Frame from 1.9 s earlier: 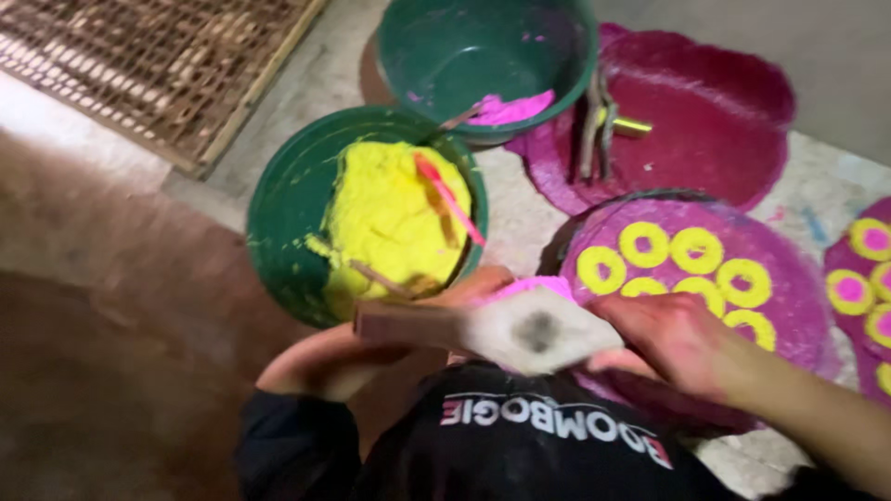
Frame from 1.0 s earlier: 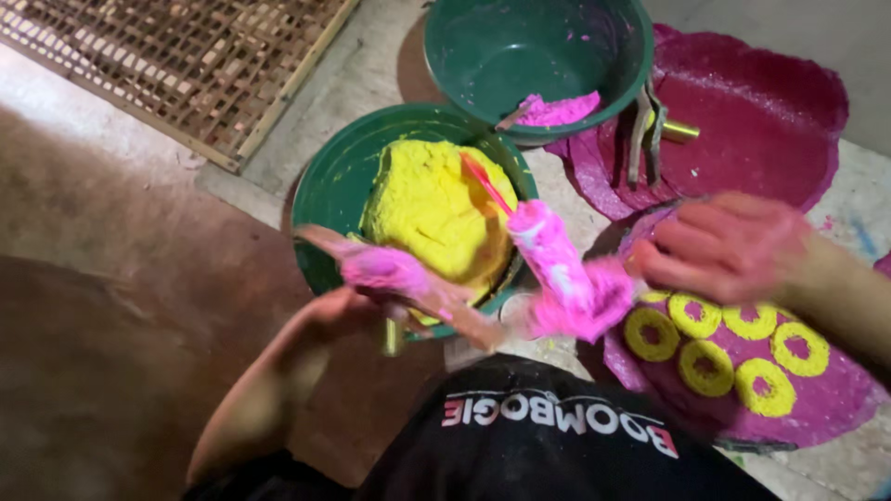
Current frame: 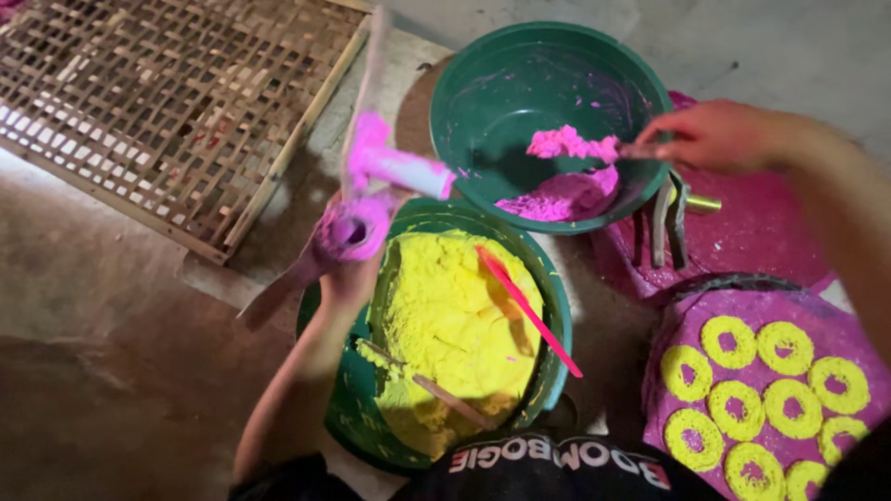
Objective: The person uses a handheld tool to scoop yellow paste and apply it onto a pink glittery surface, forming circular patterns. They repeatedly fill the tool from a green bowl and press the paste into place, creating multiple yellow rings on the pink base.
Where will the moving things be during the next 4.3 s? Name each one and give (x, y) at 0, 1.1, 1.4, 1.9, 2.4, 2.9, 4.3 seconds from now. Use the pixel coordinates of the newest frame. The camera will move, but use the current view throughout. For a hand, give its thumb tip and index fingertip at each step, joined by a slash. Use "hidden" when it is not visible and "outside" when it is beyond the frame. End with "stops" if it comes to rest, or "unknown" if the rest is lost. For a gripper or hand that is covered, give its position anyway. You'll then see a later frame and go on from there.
wooden dough press with pink-stained plunger and brass nozzle: (358, 209) (476, 299) (443, 283) (464, 265) (478, 268) (523, 312) (495, 284)
wooden spatula with pink-coated tip: (624, 150) (558, 411) (585, 370) (569, 364) (572, 366) (736, 406) (571, 344)
left hand: (389, 219)/(391, 201) (502, 331)/(493, 300) (463, 312)/(457, 290) (477, 281)/(450, 244) (505, 295)/(476, 253) (543, 343)/(531, 289) (502, 294)/(463, 252)
right hand: (652, 160)/(646, 154) (583, 391)/(548, 359) (633, 365)/(602, 319) (593, 362)/(574, 320) (594, 359)/(573, 323) (613, 376)/(595, 351) (588, 358)/(571, 316)

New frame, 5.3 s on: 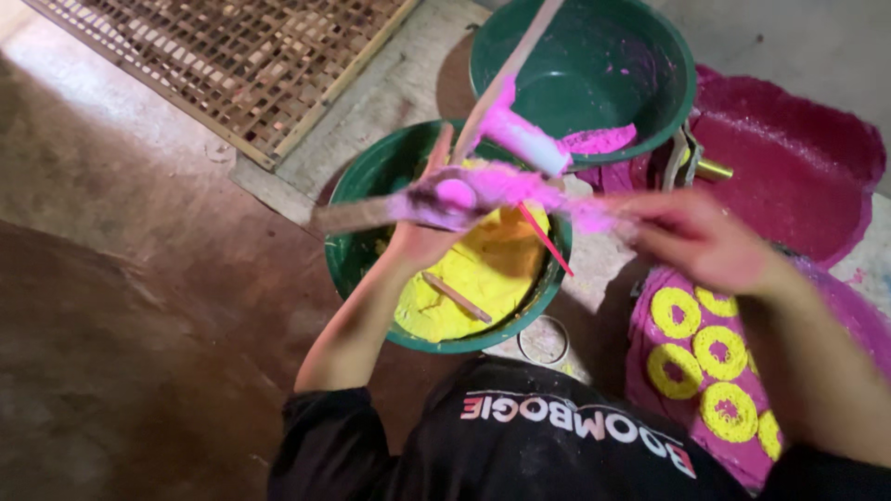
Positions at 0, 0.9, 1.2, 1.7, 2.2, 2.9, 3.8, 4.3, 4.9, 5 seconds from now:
wooden dough press with pink-stained plunger and brass nozzle: (466, 174) (457, 170) (426, 144) (536, 201) (640, 353) (757, 378) (722, 349) (707, 308) (772, 296) (768, 292)
wooden spatula with pink-coated tip: (585, 212) (565, 154) (520, 179) (660, 131) stops
left hand: (481, 213)/(452, 147) (476, 236)/(488, 204) (444, 195)/(445, 166) (493, 265)/(526, 231) (637, 366)/(655, 338) (687, 231)/(775, 231) (681, 223)/(697, 240) (662, 193)/(674, 209) (725, 164)/(737, 181) (724, 165)/(742, 182)
right hand: (618, 232)/(585, 206) (584, 186)/(572, 166) (550, 201)/(531, 178) (640, 171)/(627, 89) (689, 382)/(700, 372) (805, 431)/(724, 432) (751, 396)/(704, 416) (734, 346)/(709, 365) (810, 338)/(752, 358) (806, 335)/(772, 373)

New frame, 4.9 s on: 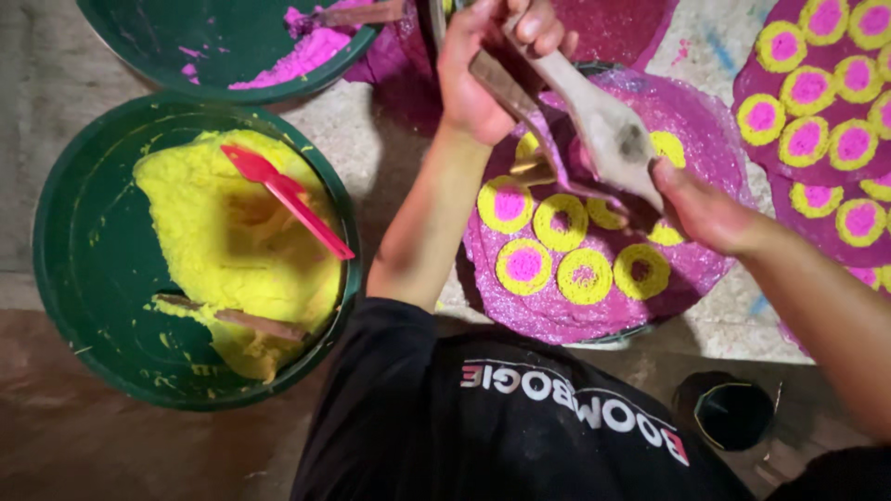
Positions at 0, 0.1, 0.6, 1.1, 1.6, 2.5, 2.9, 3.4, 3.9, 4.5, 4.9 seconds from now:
wooden dough press with pink-stained plunger and brass nozzle: (606, 146) (604, 134) (584, 133) (612, 185) (602, 184) (651, 215) (706, 220) (699, 221) (669, 158) (642, 136) (630, 94)
left hand: (483, 9)/(510, 27) (488, 2)/(519, 17) (476, 24)/(498, 39) (521, 89)/(535, 99) (507, 74)/(534, 96) (561, 103)/(584, 128) (633, 101)/(646, 122) (630, 114)/(639, 138) (604, 38)/(617, 62) (583, 14)/(597, 39) outside/(569, 5)
right hand: (658, 163)/(617, 199) (656, 154)/(641, 197) (619, 153)/(619, 175) (652, 209)/(644, 239) (636, 205)/(629, 217) (682, 241)/(676, 264) (744, 249)/(725, 292) (731, 247)/(722, 266) (706, 187)/(697, 209) (679, 159)/(665, 179) (666, 120)/(660, 132)

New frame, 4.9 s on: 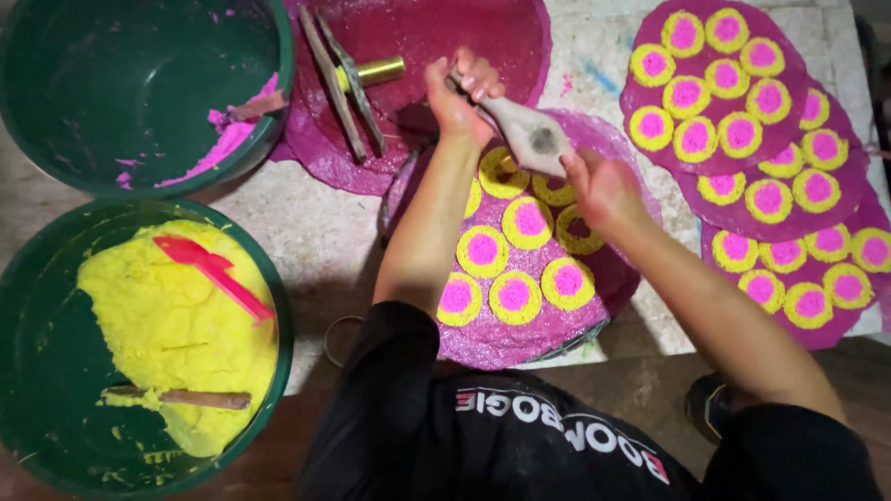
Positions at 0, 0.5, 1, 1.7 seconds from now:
wooden dough press with pink-stained plunger and brass nozzle: (532, 139) (538, 122) (564, 108) outside
left hand: (443, 53)/(459, 71) (448, 36)/(469, 51) (494, 116)/(498, 116) outside
right hand: (567, 158)/(570, 167) (573, 137)/(578, 153) (603, 138)/(595, 164) outside/(516, 479)

